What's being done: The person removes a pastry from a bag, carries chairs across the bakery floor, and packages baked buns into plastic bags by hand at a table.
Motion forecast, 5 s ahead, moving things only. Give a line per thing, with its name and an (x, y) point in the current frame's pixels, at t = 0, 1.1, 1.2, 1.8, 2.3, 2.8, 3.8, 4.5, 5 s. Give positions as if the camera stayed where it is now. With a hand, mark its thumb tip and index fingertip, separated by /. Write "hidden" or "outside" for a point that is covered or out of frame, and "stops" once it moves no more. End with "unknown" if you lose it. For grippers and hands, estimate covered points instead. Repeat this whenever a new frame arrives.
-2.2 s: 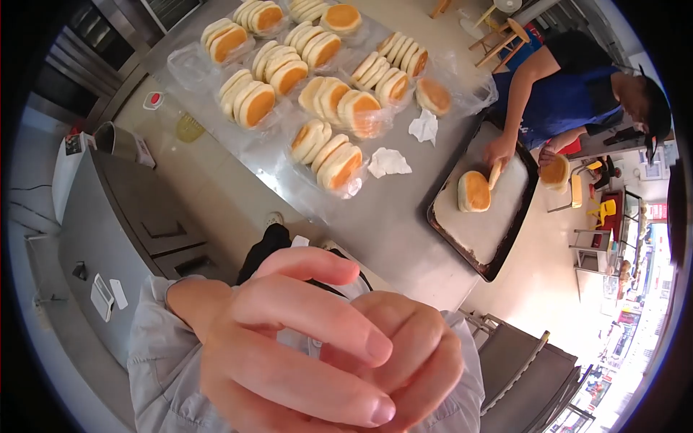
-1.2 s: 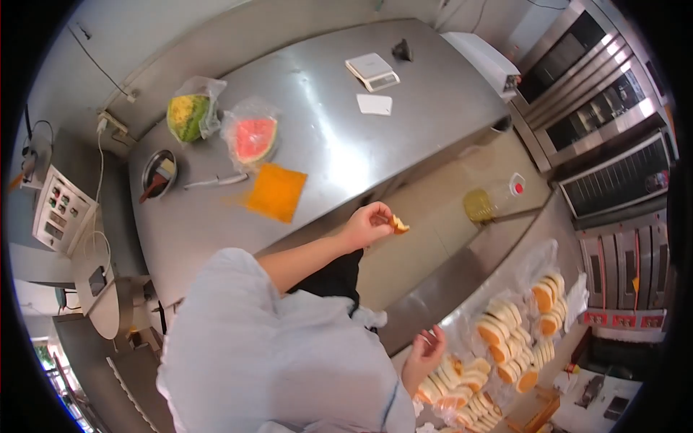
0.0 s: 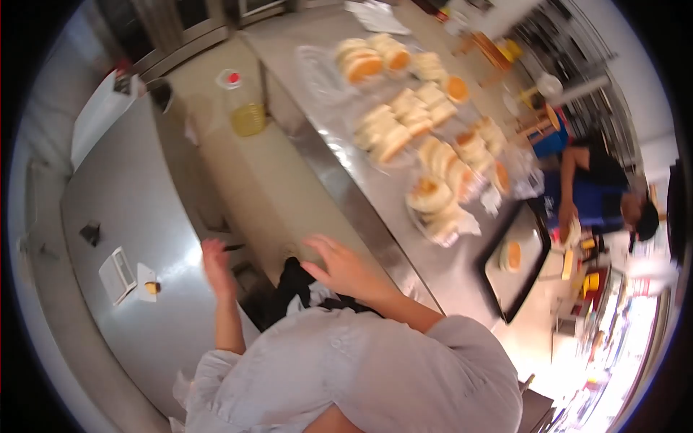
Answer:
clear plastic bag of buns: (435, 208) (430, 210) (431, 211) (440, 206) (433, 209) (441, 207) (477, 207) stops
left hand: (209, 254)/(208, 249) (422, 184)/(418, 181) (424, 185)/(420, 183) (418, 187)/(414, 174) (408, 185)/(406, 191) (427, 187)/(423, 188) (477, 187)/(476, 190) (484, 222)/(480, 218) (477, 214)/(479, 214)
right hand: (308, 266)/(309, 243) (451, 225)/(445, 225) (453, 225)/(447, 225) (438, 209)/(440, 182) (441, 200)/(449, 187) (449, 193)/(452, 205) (488, 226)/(484, 222) (476, 229)/(475, 222) (482, 226)/(487, 220)

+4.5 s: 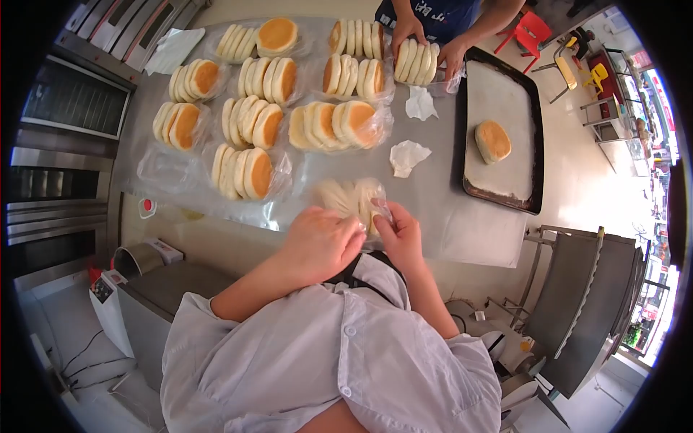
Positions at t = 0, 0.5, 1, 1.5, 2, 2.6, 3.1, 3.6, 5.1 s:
clear plastic bag of buns: (351, 204) (351, 204) (347, 209) (341, 210) (344, 211) (339, 211) (344, 207) (352, 202) (359, 206)
left hand: (360, 236)/(354, 233) (357, 217)/(362, 209) (365, 206)/(364, 211) (343, 220)/(345, 217) (337, 213)/(335, 213) (303, 217)/(299, 228) (344, 218)/(344, 212) (340, 216)/(336, 213) (356, 196)/(358, 179)
right hand: (379, 219)/(375, 208) (378, 219)/(376, 212) (384, 213)/(382, 211) (350, 214)/(344, 200) (357, 214)/(353, 190) (383, 199)/(386, 207) (372, 174)/(367, 185) (348, 202)/(355, 201) (356, 210)/(361, 211)

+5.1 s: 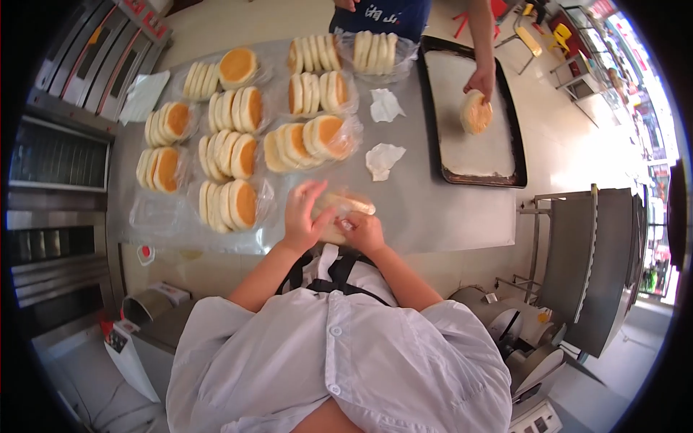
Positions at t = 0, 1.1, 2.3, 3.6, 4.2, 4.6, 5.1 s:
clear plastic bag of buns: (342, 218) (347, 223) (340, 220) (355, 215) (156, 261) (107, 236) (103, 228)
left hand: (335, 209)/(335, 192) (338, 217)/(341, 212) (326, 209)/(334, 215) (335, 216)/(326, 208) (154, 269)/(166, 252) (104, 249)/(110, 239) (103, 245)/(103, 246)
right hand: (341, 222)/(346, 222) (350, 217)/(354, 195) (346, 213)/(348, 212) (380, 196)/(363, 192) (149, 243)/(155, 229) (154, 257)/(151, 243) (179, 248)/(181, 238)

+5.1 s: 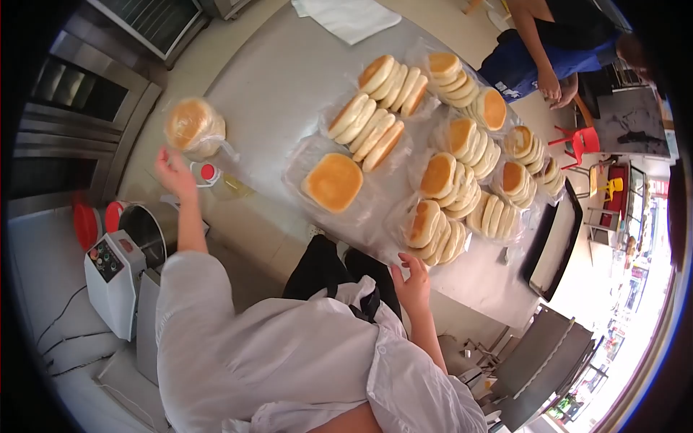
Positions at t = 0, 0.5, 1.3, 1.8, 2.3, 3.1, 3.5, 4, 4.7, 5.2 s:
clear plastic bag of buns: (435, 233) (435, 233) (475, 256) (476, 274) (459, 266) (450, 257) (458, 264) (440, 249) stops
left hand: (180, 152)/(172, 150) (417, 220)/(413, 198) (460, 253)/(462, 253) (470, 271)/(469, 271) (453, 265)/(458, 259) (460, 260)/(461, 259) (464, 258)/(463, 253) (424, 230)/(421, 244) (446, 242)/(441, 240) (449, 252)/(448, 244)
right hand: (394, 265)/(401, 254) (462, 258)/(470, 257) (484, 260)/(479, 261) (481, 282)/(486, 282) (475, 277)/(481, 269) (442, 252)/(452, 232) (455, 254)/(459, 238) (467, 247)/(462, 257) (449, 251)/(450, 248) (450, 249)/(447, 248)

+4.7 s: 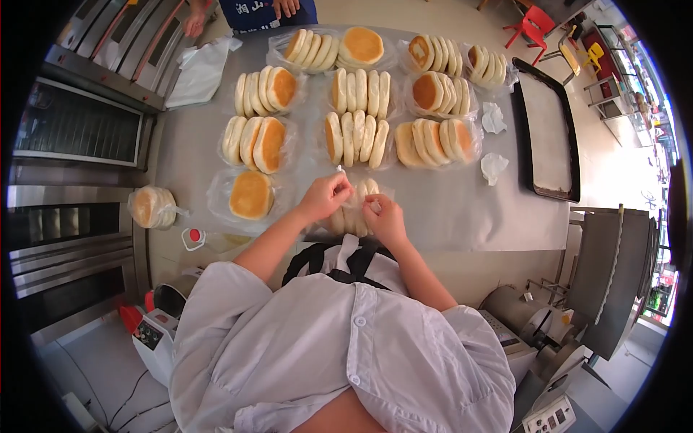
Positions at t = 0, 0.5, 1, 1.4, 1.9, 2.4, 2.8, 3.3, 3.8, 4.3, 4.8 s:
left hand: (352, 195)/(347, 195) (358, 203)/(357, 196) (361, 199)/(358, 201) (360, 191)/(360, 190) (342, 179)/(341, 174) (359, 206)/(359, 206) (366, 217)/(367, 208) (359, 209)/(361, 207) (360, 202)/(361, 201) (328, 197)/(334, 211) (334, 190)/(330, 187)
right hand: (367, 202)/(372, 198) (369, 200)/(371, 200) (361, 221)/(363, 220) (364, 209)/(366, 204) (359, 208)/(365, 211) (361, 208)/(369, 203) (342, 212)/(351, 198) (370, 213)/(374, 201) (367, 200)/(361, 195) (365, 204)/(368, 202) (373, 195)/(385, 191)

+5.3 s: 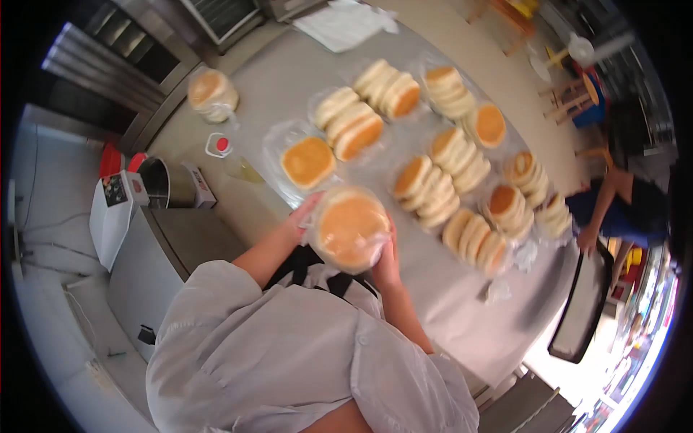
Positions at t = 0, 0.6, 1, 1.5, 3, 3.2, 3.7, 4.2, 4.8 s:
clear plastic bag of buns: (350, 228) (246, 61) stops
clear plastic bag of buns: (349, 123) (349, 123) (349, 123) (349, 124) (397, 258) (403, 258) (381, 245) (370, 238) (373, 238)
left hand: (323, 190)/(339, 193) (240, 35)/(250, 49) (242, 44)/(244, 45) (325, 101)/(325, 92) (386, 250)/(391, 248) (385, 268)/(395, 261) (377, 240)/(377, 238) (367, 235)/(369, 234) (359, 227)/(354, 218)
right hand: (382, 232)/(382, 216) (262, 53)/(277, 61) (247, 76)/(261, 70) (369, 152)/(376, 158) (402, 264)/(410, 264) (397, 275)/(403, 273) (385, 254)/(389, 258) (370, 240)/(382, 223) (397, 238)/(398, 245)

